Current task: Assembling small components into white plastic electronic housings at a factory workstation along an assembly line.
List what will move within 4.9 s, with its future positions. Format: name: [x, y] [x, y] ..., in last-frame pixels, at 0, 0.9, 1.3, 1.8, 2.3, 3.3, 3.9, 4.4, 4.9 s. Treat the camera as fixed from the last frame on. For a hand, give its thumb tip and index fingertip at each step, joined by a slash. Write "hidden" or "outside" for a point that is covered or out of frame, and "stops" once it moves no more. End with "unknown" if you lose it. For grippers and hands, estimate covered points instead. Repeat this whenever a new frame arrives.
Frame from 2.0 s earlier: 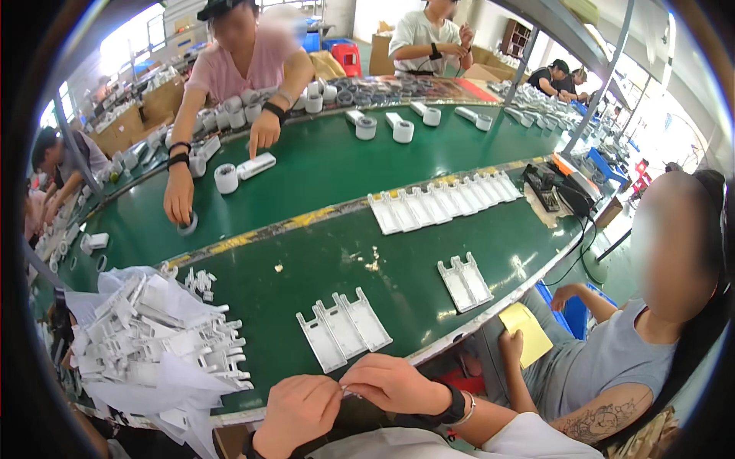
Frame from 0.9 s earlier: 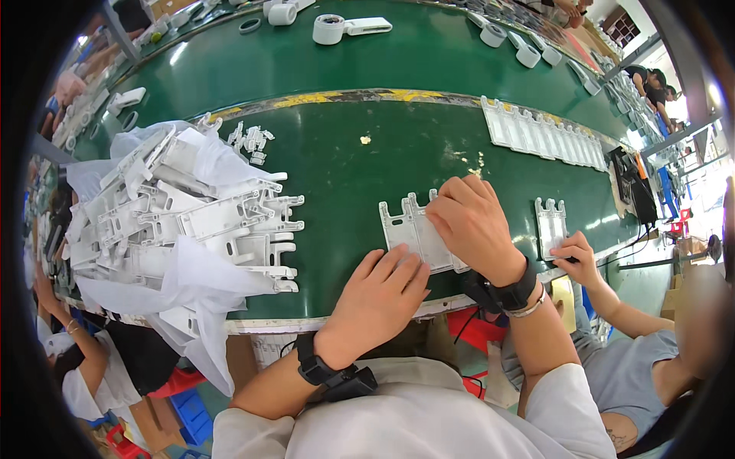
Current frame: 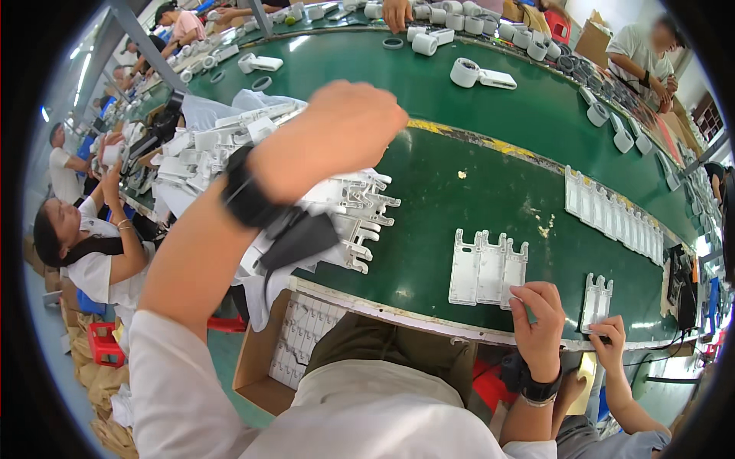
white plastic housing: [464, 271] [464, 271] [464, 271] [464, 271] [464, 271] [464, 271] [464, 271] [477, 266] [584, 278]
white plastic housing: [489, 273] [489, 273] [489, 273] [489, 273] [489, 273] [489, 273] [489, 273] [500, 273] [596, 286]
white plastic housing: [513, 275] [513, 275] [513, 275] [513, 275] [513, 275] [513, 275] [513, 275] [525, 276] [609, 294]
left hand: [374, 137]/[385, 130] [365, 146]/[365, 147] [480, 307]/[488, 298] [469, 318]/[471, 305] [463, 322]/[473, 303] [467, 319]/[478, 297] [457, 317]/[468, 291] [464, 312]/[479, 302] [567, 315]/[575, 310]
right hand: [513, 302]/[514, 292] [503, 322]/[508, 314] [492, 330]/[499, 312] [505, 315]/[504, 310] [487, 268]/[485, 266] [478, 265]/[477, 262] [511, 277]/[513, 258] [488, 317]/[505, 300] [589, 313]/[593, 312]

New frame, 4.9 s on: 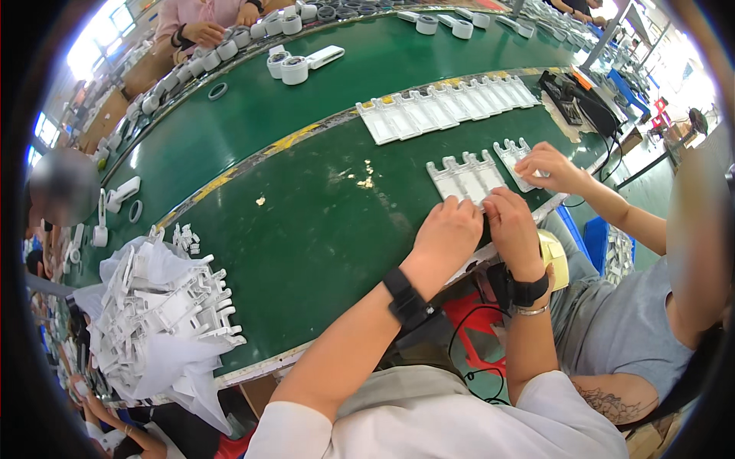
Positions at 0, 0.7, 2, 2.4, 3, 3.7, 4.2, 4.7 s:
white plastic housing: [448, 184] [527, 174] stops
white plastic housing: [469, 180] [540, 167] stops
white plastic housing: [488, 176] [551, 158] stops
white plastic housing: hidden hidden [338, 269] [344, 266] [352, 254] stops
white plastic housing: hidden hidden [307, 279] [327, 270] stops
white plastic housing: hidden hidden [221, 289] [221, 289] [297, 284] [301, 279] stops
small white plastic clips: hidden hidden hidden hidden hidden hidden [203, 236] [218, 236]
left hand: [462, 227]/[466, 216] [241, 354]/[218, 334] [318, 302]/[302, 273] [308, 302]/[296, 275] [313, 264]/[289, 263] [186, 230]/[178, 207] [197, 250]/[196, 233] [215, 237]/[218, 228]
right hand: [484, 207]/[488, 203] [291, 338]/[263, 319] [369, 313]/[353, 291] [368, 311]/[350, 290] [370, 293]/[363, 284] [394, 284]/[388, 272] [403, 284]/[400, 273] [395, 294]/[393, 284]

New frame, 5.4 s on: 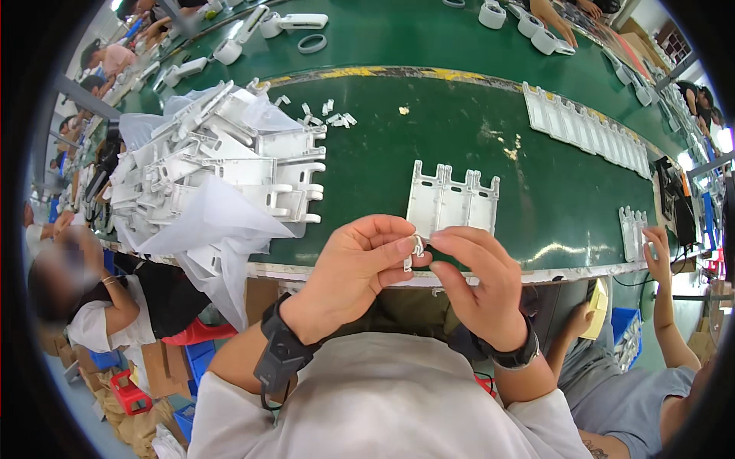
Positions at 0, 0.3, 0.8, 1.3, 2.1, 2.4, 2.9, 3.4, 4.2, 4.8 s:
small white plastic clips: [415, 251] [432, 265] [436, 275] [419, 263] [395, 275] [401, 267] [413, 271] [420, 257] [445, 251] [394, 244]
left hand: [404, 240]/[412, 228] [423, 246]/[428, 243] [430, 256]/[439, 254] [416, 248]/[421, 240] [397, 258]/[399, 250] [400, 248]/[402, 241] [413, 250]/[416, 243] [410, 244]/[422, 243] [430, 242]/[443, 249] [425, 237]/[430, 233]
right hand: [438, 263]/[438, 242] [448, 267]/[442, 250] [447, 282]/[444, 267] [501, 206]/[501, 201] [487, 217]/[479, 213] [493, 208]/[486, 199] [431, 285]/[424, 257] [439, 265]/[442, 255] [458, 258]/[457, 249] [489, 212]/[486, 207]

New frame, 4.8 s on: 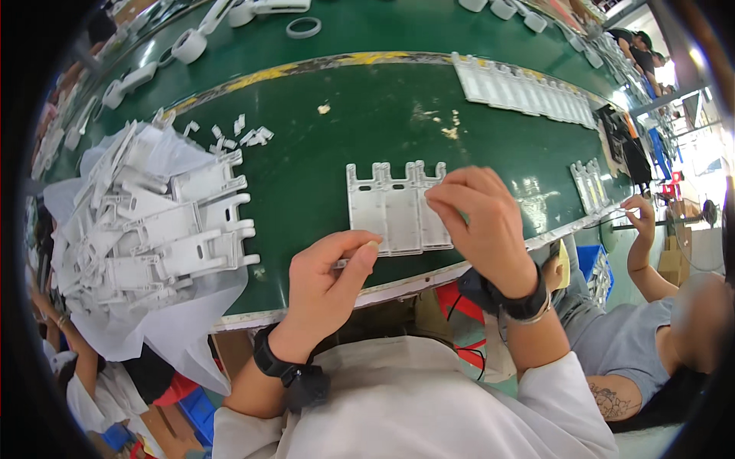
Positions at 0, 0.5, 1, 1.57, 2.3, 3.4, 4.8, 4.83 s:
left hand: [373, 250]/[377, 241] [376, 260]/[381, 255] [373, 257]/[377, 251] [371, 252]/[374, 245] [376, 261]/[380, 253] [399, 265]/[384, 230] [385, 276]/[378, 238] [385, 275]/[378, 238]
right hand: [436, 202]/[432, 198] [413, 193]/[410, 193] [410, 186]/[406, 186] [416, 191]/[416, 192] [417, 194]/[416, 193] [428, 227]/[420, 223] [387, 204]/[384, 197] [387, 203]/[383, 196]

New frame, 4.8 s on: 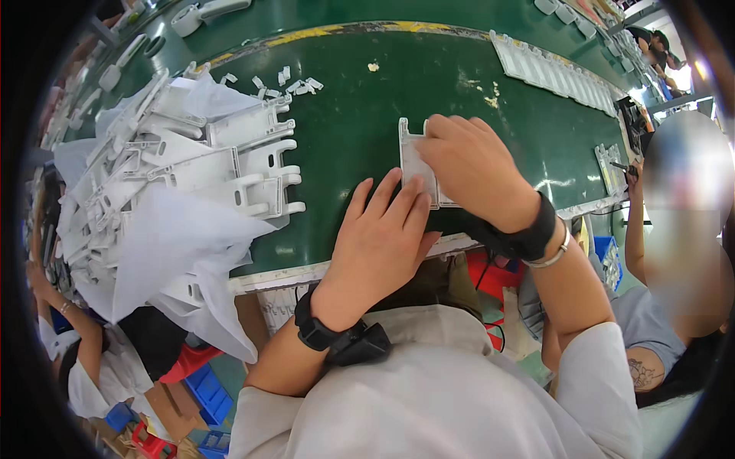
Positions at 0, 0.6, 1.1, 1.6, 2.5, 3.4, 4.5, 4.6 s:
white plastic housing: hidden [536, 162] [585, 162] [597, 163] stops
white plastic housing: hidden [512, 159] [569, 158] [586, 161] stops
white plastic housing: [417, 165] [483, 155] [550, 157] [574, 159] stops
white plastic housing: hidden hidden hidden hidden [273, 140] [452, 168] [460, 175] [461, 175]
white plastic housing: hidden hidden hidden hidden [226, 175] [335, 167] [373, 190] [395, 187]
left hand: [427, 235]/[423, 196] [471, 218]/[486, 182] [509, 231]/[529, 193] [370, 252]/[378, 223] [310, 229]/[286, 194] [397, 198]/[411, 179] [428, 247]/[440, 214] [393, 230]/[401, 185]
right hand: [433, 162]/[429, 156] [485, 209]/[492, 184] [541, 186]/[554, 178] [543, 186]/[554, 175] [303, 158]/[283, 127] [486, 168]/[476, 154] [477, 227]/[480, 207] [473, 231]/[477, 203]

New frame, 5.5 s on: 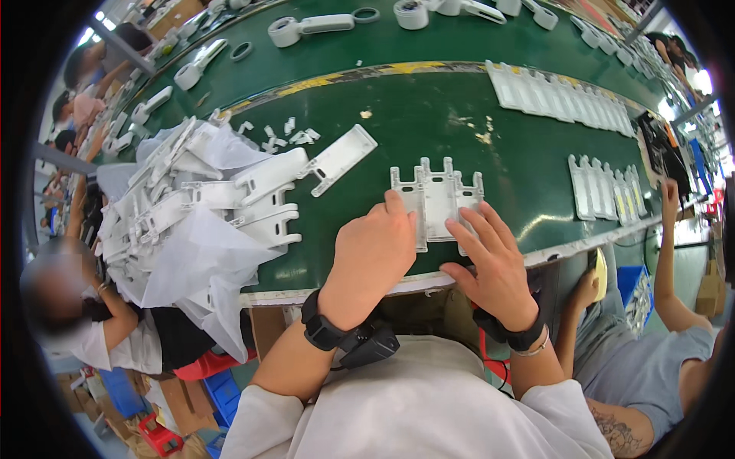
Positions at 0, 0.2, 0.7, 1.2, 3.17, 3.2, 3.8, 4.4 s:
white plastic housing: [342, 158] [346, 155] [350, 211] [381, 216] stops
left hand: [399, 223]/[387, 204] [347, 172]/[331, 144] [340, 229]/[364, 211] [290, 126]/[296, 116] [461, 259]/[470, 235] [463, 258]/[471, 235] [464, 263]/[470, 243] [305, 131]/[303, 122]
right hand: [444, 270]/[449, 226] [467, 262]/[476, 223] [467, 248]/[477, 222] [476, 245]/[486, 224] [489, 195]/[485, 194] [488, 192]/[483, 192] [481, 213]/[485, 214] [503, 223]/[500, 211]

